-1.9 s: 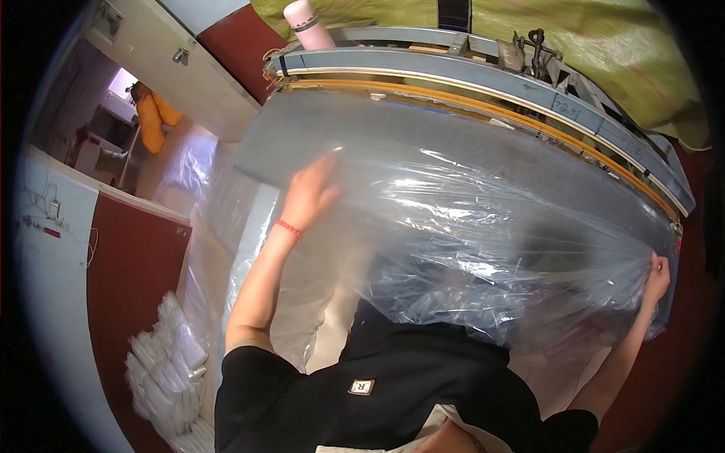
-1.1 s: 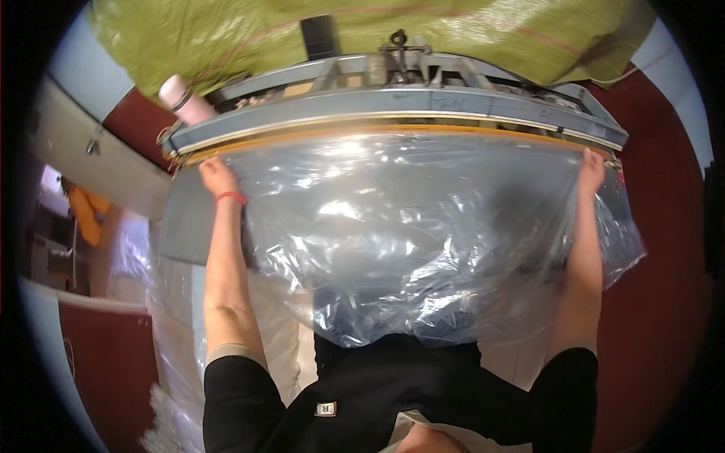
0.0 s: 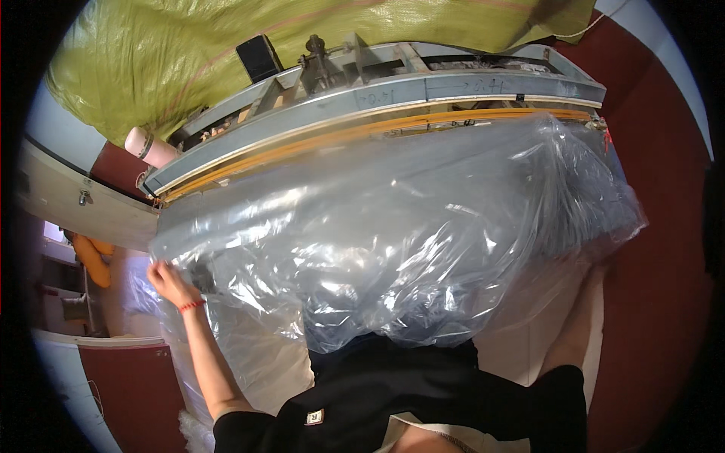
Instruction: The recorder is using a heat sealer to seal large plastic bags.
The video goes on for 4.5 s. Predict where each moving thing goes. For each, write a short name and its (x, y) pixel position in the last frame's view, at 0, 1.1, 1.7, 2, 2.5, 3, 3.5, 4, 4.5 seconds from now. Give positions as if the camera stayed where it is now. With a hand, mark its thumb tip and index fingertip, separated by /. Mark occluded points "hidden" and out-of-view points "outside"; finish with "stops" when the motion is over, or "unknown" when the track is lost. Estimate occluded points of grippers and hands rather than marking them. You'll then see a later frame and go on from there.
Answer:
large clear plastic bag: (402, 238) (472, 304) (446, 304) (480, 322) (531, 360) (447, 355) (447, 355) hidden hidden
left hand: (161, 263)/(161, 261) (388, 285)/(387, 272) (375, 327)/(378, 312) (411, 310)/(416, 294) (314, 295)/(316, 288) (239, 306)/(239, 303) (213, 357)/(213, 356) (324, 365)/(321, 365) (309, 355)/(304, 342)
right hand: (613, 257)/(614, 258) (584, 330)/(585, 330) (567, 343)/(569, 341) (583, 356)/(585, 354) (609, 376)/(612, 373) (586, 290)/(587, 285) (482, 294)/(478, 281) (314, 337)/(284, 318) (354, 351)/(364, 342)

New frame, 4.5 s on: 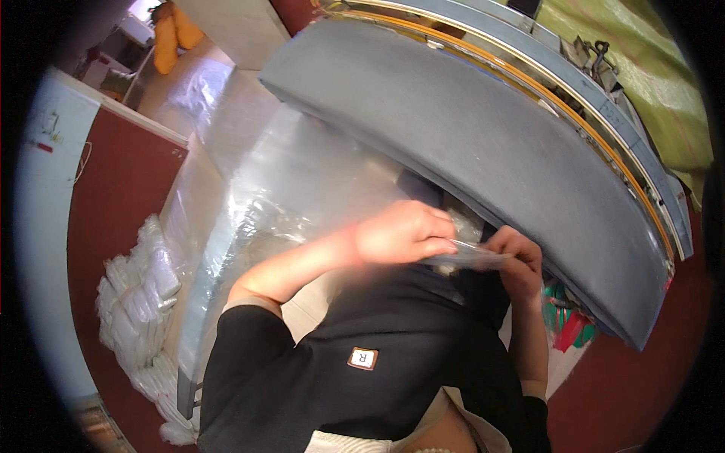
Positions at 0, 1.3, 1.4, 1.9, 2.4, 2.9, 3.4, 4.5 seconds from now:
large clear plastic bag: (306, 198) (474, 168) (482, 165) (538, 191) (539, 195) (497, 170) (369, 169) (338, 172)
left hand: (455, 243)/(455, 227) (352, 54)/(343, 41) (362, 56)/(351, 40) (332, 27)/(316, 14) (329, 57)/(323, 48) (284, 42)/(279, 34) (238, 236)/(219, 231) (167, 306)/(172, 303)
right hand: (500, 267)/(505, 266) (630, 313)/(632, 314) (644, 330)/(647, 329) (639, 298)/(649, 298) (644, 293)/(655, 296) (642, 269)/(653, 272) (651, 227)/(660, 222) (633, 205)/(640, 191)

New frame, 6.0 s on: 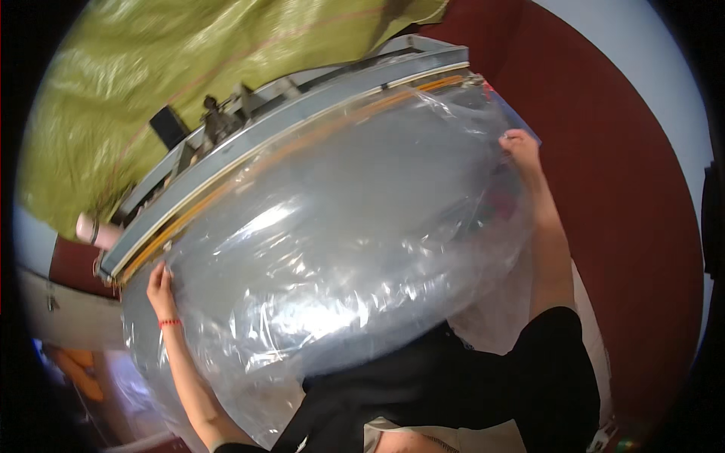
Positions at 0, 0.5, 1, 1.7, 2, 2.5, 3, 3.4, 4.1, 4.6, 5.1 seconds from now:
large clear plastic bag: (340, 260) (342, 259) (336, 247) (282, 281) (256, 301) (280, 289) (295, 289) (292, 284) (300, 288) (295, 290) (311, 250)
left hand: (162, 270)/(159, 260) (163, 283)/(160, 274) (163, 282)/(160, 275) (147, 346)/(148, 348) (111, 320)/(110, 310) (158, 284)/(157, 286) (172, 278)/(169, 275) (151, 271)/(149, 268) (175, 268)/(168, 259) (160, 280)/(158, 278) (136, 272)/(140, 275)
right hand: (507, 138)/(509, 132) (508, 189)/(510, 184) (447, 112)/(459, 108) (450, 101)/(453, 101) (458, 97)/(463, 95) (516, 113)/(516, 113) (544, 126)/(545, 126) (532, 114)/(532, 114) (544, 127)/(544, 128) (534, 116)/(535, 115) (470, 87)/(472, 89)

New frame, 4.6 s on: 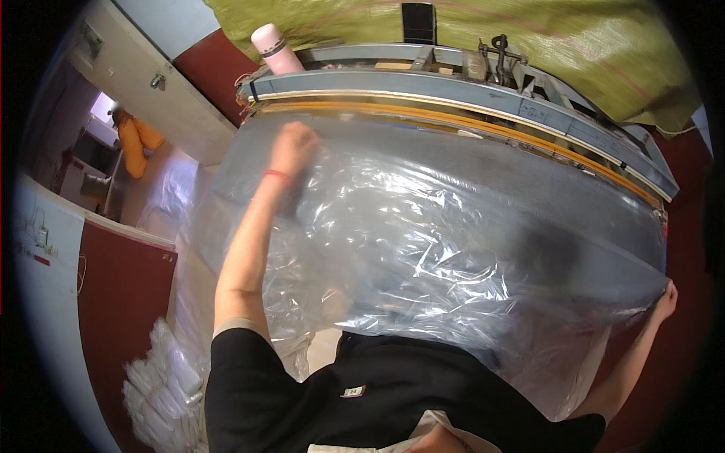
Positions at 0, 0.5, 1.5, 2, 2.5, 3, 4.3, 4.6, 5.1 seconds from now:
large clear plastic bag: (431, 249) (480, 234) (476, 230) (428, 245) (395, 272) (376, 298) (533, 291) (542, 299) (454, 257)
left hand: (311, 137)/(310, 135) (284, 112)/(286, 117) (284, 109)/(285, 110) (288, 158)/(294, 156) (296, 239)/(296, 234) (209, 197)/(217, 192) (613, 271)/(606, 268) (630, 278)/(631, 278) (210, 197)/(213, 193)
right hand: (671, 281)/(671, 281) (658, 216)/(657, 218) (662, 200)/(654, 201) (663, 213)/(669, 207) (450, 182)/(453, 181) (680, 313)/(678, 310) (661, 264)/(662, 271) (660, 261)/(661, 267) (663, 262)/(667, 266)

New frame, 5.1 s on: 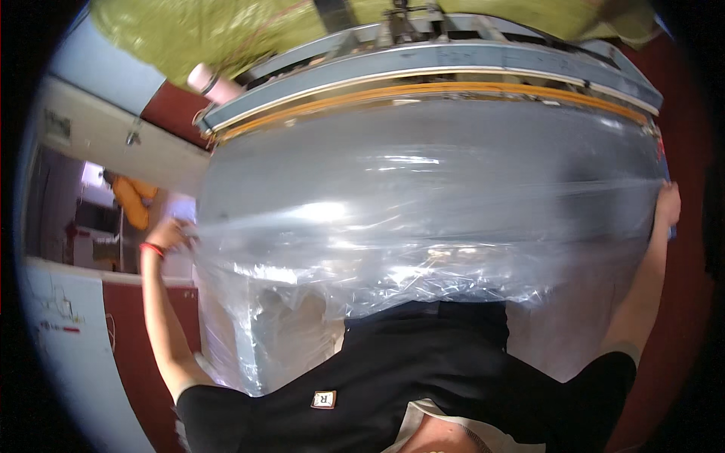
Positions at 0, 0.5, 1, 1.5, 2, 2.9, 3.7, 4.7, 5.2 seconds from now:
large clear plastic bag: (408, 232) (386, 231) (393, 237) (426, 210) (445, 192) (404, 215) (388, 261) (379, 235) (511, 242)
left hand: (191, 234)/(192, 230) (251, 211)/(245, 196) (280, 172)/(276, 163) (236, 141)/(242, 141) (240, 129)/(241, 135) (234, 154)/(234, 150) (303, 285)/(304, 284) (227, 178)/(218, 167) (443, 140)/(445, 140)
right hand: (667, 181)/(672, 184) (668, 180)/(672, 186) (685, 191)/(682, 190) (689, 170)/(684, 167) (639, 116)/(641, 123) (692, 164)/(697, 168) (578, 143)/(578, 141) (671, 191)/(675, 197) (664, 181)/(669, 190)

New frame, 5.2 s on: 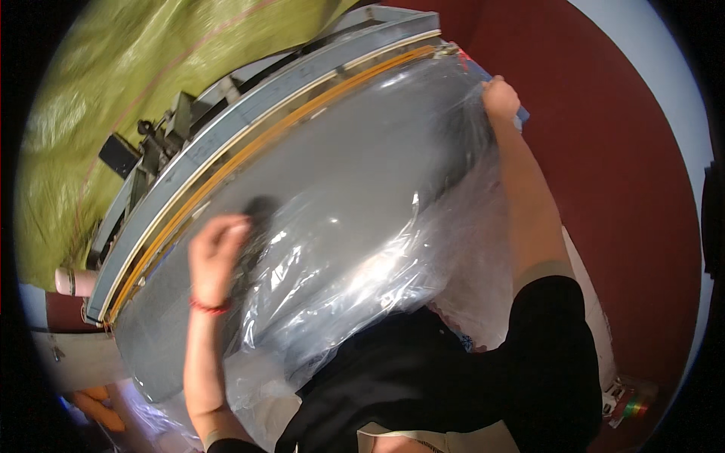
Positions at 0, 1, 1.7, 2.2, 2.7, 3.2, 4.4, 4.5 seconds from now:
large clear plastic bag: (362, 260) (305, 303) (292, 313) (297, 313) (276, 282) (278, 258) (251, 355) (249, 360)
left hand: (236, 231)/(241, 228) (180, 393)/(153, 365) (187, 347)/(169, 334) (175, 327)/(169, 328) (126, 316)/(130, 315) (119, 305)/(123, 308) (163, 327)/(163, 327) (164, 331)/(165, 330)
right hand: (487, 83)/(497, 86) (483, 81)/(494, 81) (488, 76)/(495, 78) (524, 66)/(521, 68) (466, 47)/(467, 48) (420, 51)/(425, 53) (188, 277)/(166, 265) (176, 304)/(156, 295)

